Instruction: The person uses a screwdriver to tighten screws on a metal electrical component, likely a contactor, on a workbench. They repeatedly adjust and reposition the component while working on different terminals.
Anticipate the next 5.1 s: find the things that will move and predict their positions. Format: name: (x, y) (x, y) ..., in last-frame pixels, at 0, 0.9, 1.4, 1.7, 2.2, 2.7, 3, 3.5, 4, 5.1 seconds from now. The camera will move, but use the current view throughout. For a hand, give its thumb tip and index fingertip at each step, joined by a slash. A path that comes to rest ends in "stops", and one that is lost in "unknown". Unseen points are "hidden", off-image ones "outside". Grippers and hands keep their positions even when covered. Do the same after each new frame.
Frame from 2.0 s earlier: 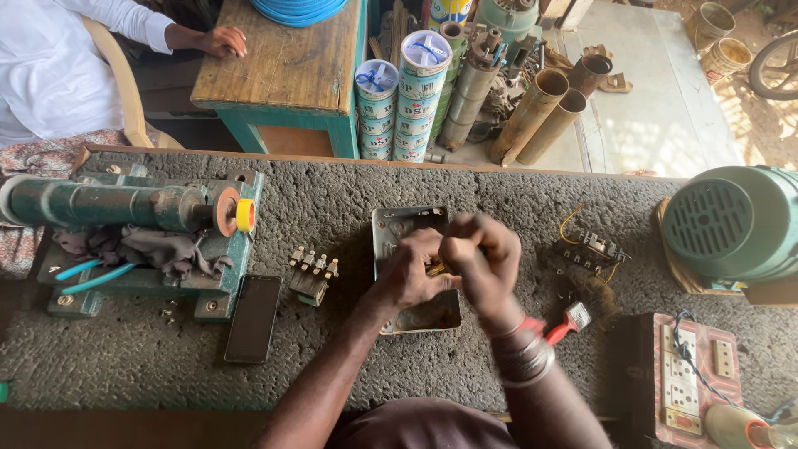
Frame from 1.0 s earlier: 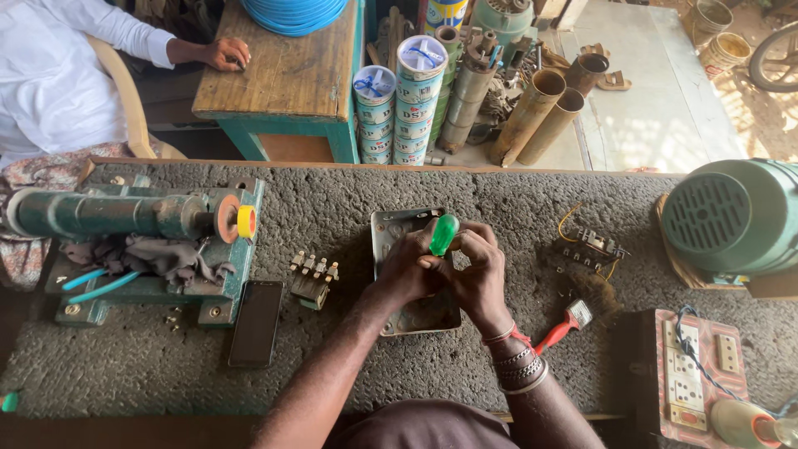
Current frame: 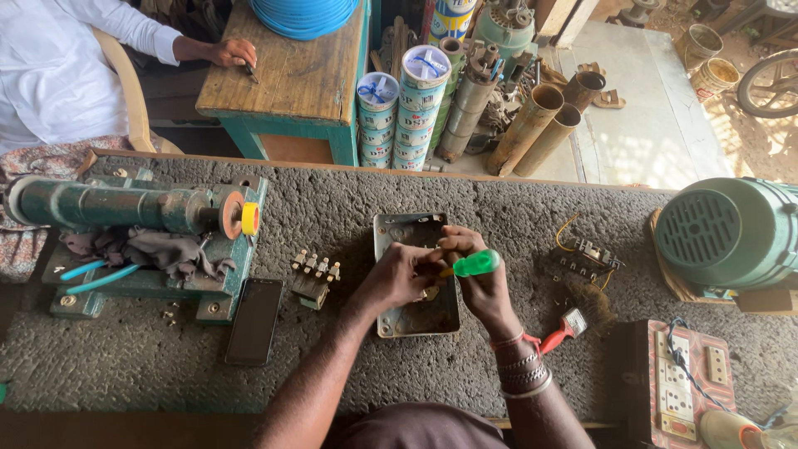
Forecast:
green-handled screwdriver with yellow shaft: (455, 268) (372, 220) (323, 256) (306, 251) (322, 265) (342, 272) (343, 272) (439, 284) (548, 292) (429, 272)
left hand: (443, 278)/(446, 269) (411, 255)/(415, 255) (368, 287)/(370, 282) (356, 284)/(358, 280) (361, 302)/(364, 299) (373, 315)/(373, 317) (369, 317)/(372, 311) (415, 324)/(424, 318) (392, 310)/(366, 269) (399, 269)/(394, 249)
right hand: (451, 257)/(444, 245) (439, 289)/(435, 283) (426, 294)/(428, 293) (421, 307)/(426, 304) (429, 305)/(436, 294) (435, 302)/(437, 289) (486, 289)/(483, 287) (509, 275)/(514, 248) (559, 278)/(618, 239) (437, 268)/(470, 242)

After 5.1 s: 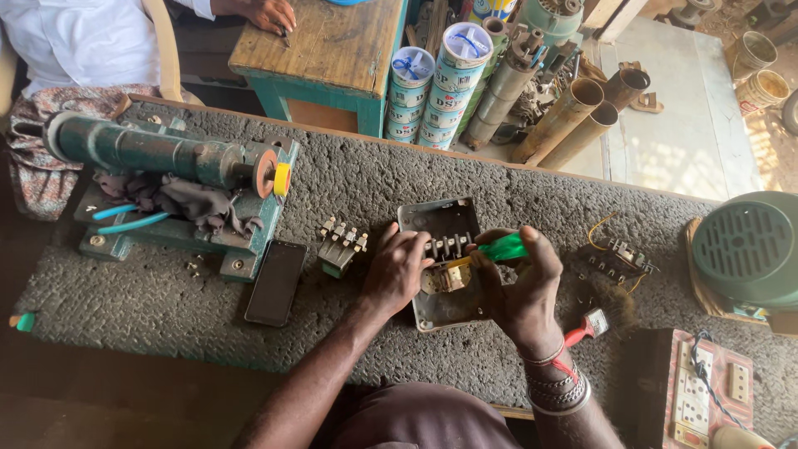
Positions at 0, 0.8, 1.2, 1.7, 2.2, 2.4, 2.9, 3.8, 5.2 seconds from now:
green-handled screwdriver with yellow shaft: (474, 256) (466, 252) (467, 249) (476, 249) (469, 236) (477, 245) (478, 249) (482, 251) (488, 250)
right hand: (480, 254)/(526, 229) (468, 252)/(515, 227) (466, 249)/(518, 225) (509, 233)/(519, 225) (499, 217)/(475, 214) (501, 207)/(474, 223) (517, 202)/(480, 227) (509, 222)/(498, 222) (548, 222)/(521, 246)

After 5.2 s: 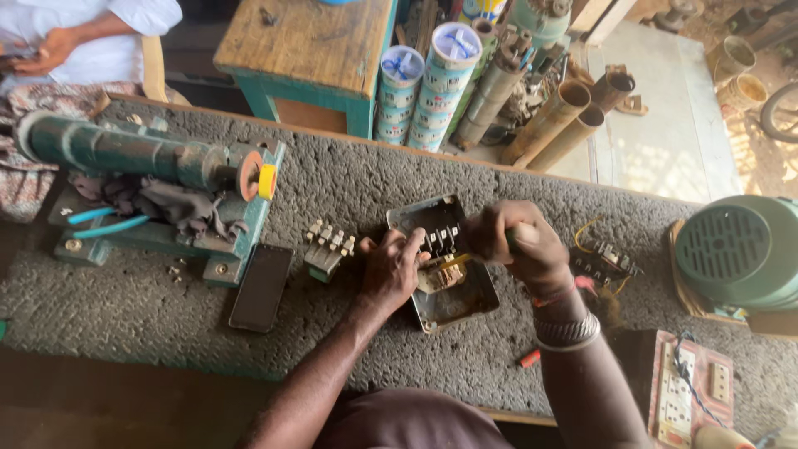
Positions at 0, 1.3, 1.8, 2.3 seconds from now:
green-handled screwdriver with yellow shaft: (474, 253) (462, 237) (472, 248) (472, 235)
right hand: (532, 225)/(506, 248) (499, 202)/(483, 209) (497, 215)/(506, 217) (515, 198)/(494, 204)

